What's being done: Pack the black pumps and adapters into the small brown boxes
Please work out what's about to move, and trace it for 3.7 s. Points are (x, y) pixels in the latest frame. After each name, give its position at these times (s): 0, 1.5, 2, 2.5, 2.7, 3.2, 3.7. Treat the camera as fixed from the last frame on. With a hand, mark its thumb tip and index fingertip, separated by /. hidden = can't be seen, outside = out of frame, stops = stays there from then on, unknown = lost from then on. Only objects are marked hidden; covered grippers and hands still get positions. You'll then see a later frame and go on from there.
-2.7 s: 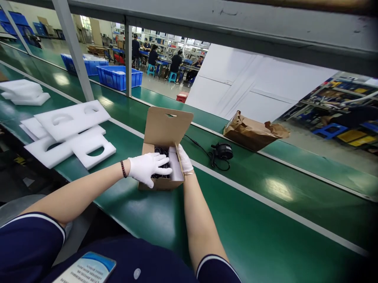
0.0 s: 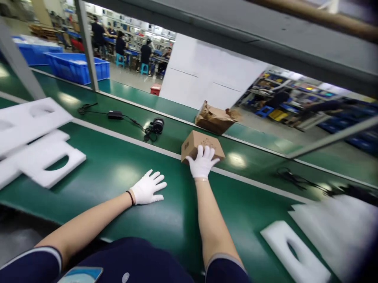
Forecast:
small brown cardboard box: (202, 149) (194, 131) stops
small brown cardboard box: hidden hidden (152, 198) (148, 215) (143, 225) (153, 218) (152, 204)
left hand: (163, 198)/(166, 185) (169, 186)/(168, 163) (148, 140)/(156, 144) (140, 185)/(140, 175) (140, 213)/(136, 211) (127, 218)/(134, 186) (125, 241)/(143, 202)

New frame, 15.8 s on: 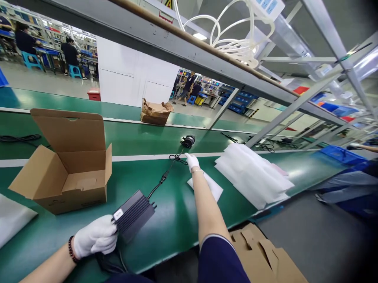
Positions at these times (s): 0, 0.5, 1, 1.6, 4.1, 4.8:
black pump with cable: (188, 141) (170, 154) (134, 180) (87, 241) outside outside
black power adapter with cord: (133, 215) (145, 225) (144, 233) stops
white foam insert: (13, 220) (13, 220) (13, 220) (13, 220) (67, 232) (66, 241)
left hand: (119, 227)/(114, 238) (134, 227)/(131, 233) (145, 194)/(133, 176) (73, 229)/(95, 219) outside outside/(6, 253)

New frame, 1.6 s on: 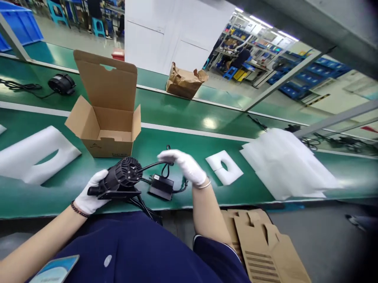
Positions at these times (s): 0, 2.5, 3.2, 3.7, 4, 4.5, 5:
black pump with cable: (121, 178) (59, 185) (77, 187) (87, 188) stops
white foam insert: (38, 155) (102, 169) (104, 176) (98, 185) (105, 188) (102, 188) (106, 188)
white foam insert: hidden (34, 155) (53, 181) (51, 190) (49, 197) stops
left hand: (110, 169)/(125, 167) (31, 152)/(41, 146) (50, 174)/(70, 171) unknown
right hand: (180, 151)/(169, 152) (71, 191)/(65, 196) (64, 190)/(64, 186) (99, 179)/(110, 165) (141, 194)/(143, 196) (122, 124)/(101, 155) (90, 173)/(113, 176)

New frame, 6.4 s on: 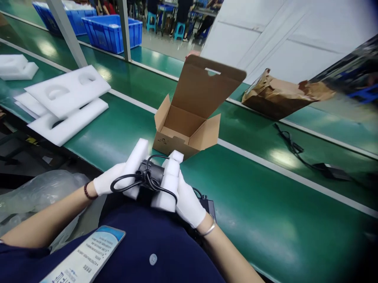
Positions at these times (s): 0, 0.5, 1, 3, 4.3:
black pump with cable: (151, 175) (206, 97) (185, 125) hidden (190, 129)
black power adapter with cord: (208, 209) (208, 209) (208, 209) (192, 132) (194, 123)
white foam insert: (169, 182) (237, 100) (197, 122) hidden (204, 128)
white foam insert: (136, 167) (188, 80) (171, 114) (176, 122) hidden
left hand: (138, 179)/(144, 171) (188, 99)/(189, 85) (171, 121)/(172, 121) (183, 149)/(183, 139) (181, 132)/(184, 126)

